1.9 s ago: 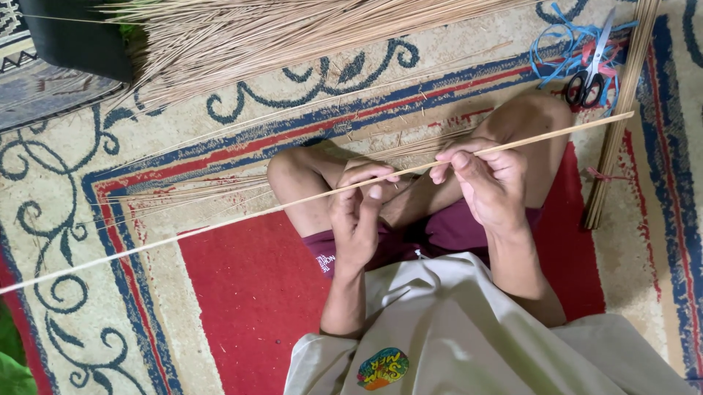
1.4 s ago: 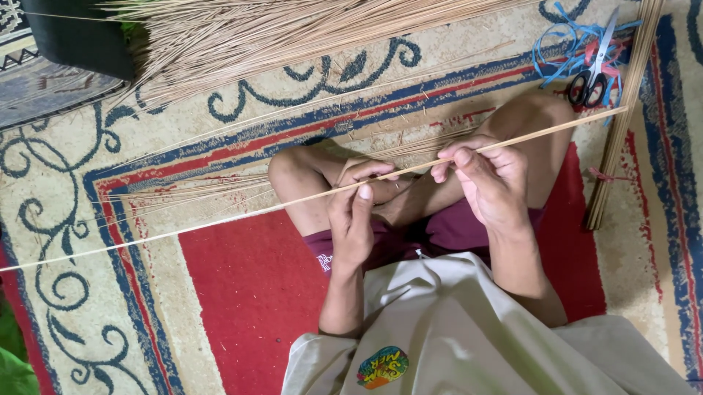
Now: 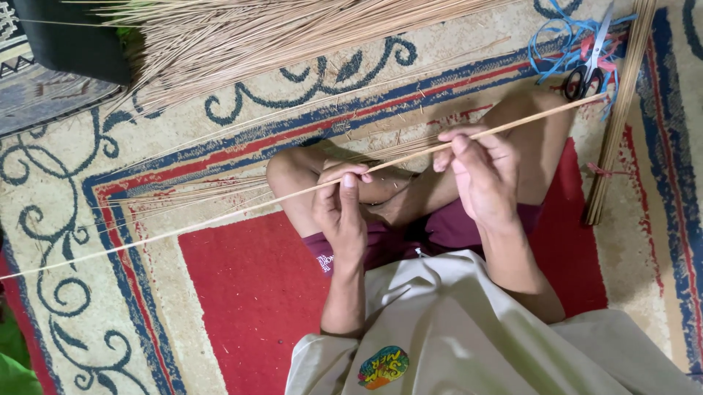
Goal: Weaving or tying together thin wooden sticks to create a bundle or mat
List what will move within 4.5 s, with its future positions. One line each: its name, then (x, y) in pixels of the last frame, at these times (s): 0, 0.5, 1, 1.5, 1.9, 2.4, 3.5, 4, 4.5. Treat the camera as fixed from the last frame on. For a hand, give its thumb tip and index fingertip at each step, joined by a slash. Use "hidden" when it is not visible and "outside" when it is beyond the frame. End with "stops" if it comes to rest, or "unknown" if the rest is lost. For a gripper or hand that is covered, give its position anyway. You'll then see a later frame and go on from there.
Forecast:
long thin wooden stick: (308, 190) (264, 208) (250, 202) (250, 208) (248, 208) (241, 205) stops
left hand: (348, 173)/(364, 168) (368, 174)/(387, 172) (350, 177)/(368, 173) (349, 174)/(368, 174) (345, 175)/(364, 175) (332, 175)/(347, 179) (320, 178)/(340, 180) stops
right hand: (458, 142)/(443, 138) (429, 162)/(413, 161) (419, 177)/(410, 174) (417, 177)/(413, 179) (440, 163)/(429, 160) (451, 162)/(440, 153) (458, 156)/(458, 164) (522, 134)/(456, 151) (450, 154)/(456, 153)

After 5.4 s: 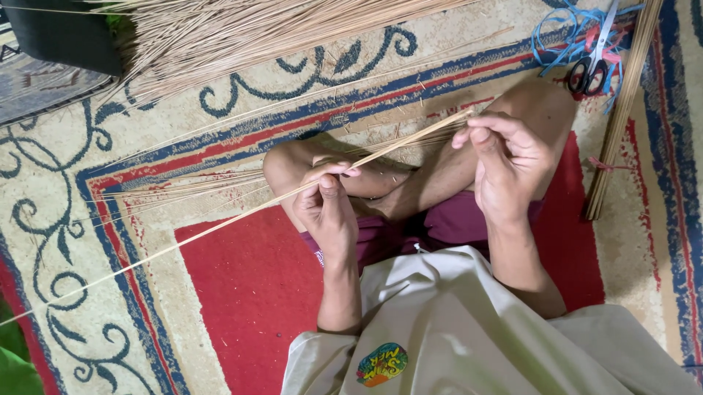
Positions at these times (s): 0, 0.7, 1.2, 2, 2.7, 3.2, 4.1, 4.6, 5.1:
long thin wooden stick: (244, 215) (243, 224) (243, 216) (246, 226) (239, 203) (232, 195) (232, 212) (232, 206) (241, 209)
right hand: (475, 131)/(472, 125) (442, 125)/(434, 141) (463, 124)/(441, 129) (455, 112)/(442, 128) (450, 131)/(447, 112) (530, 87)/(495, 142) (451, 118)/(449, 120) (469, 123)/(458, 139) (463, 131)/(451, 136)

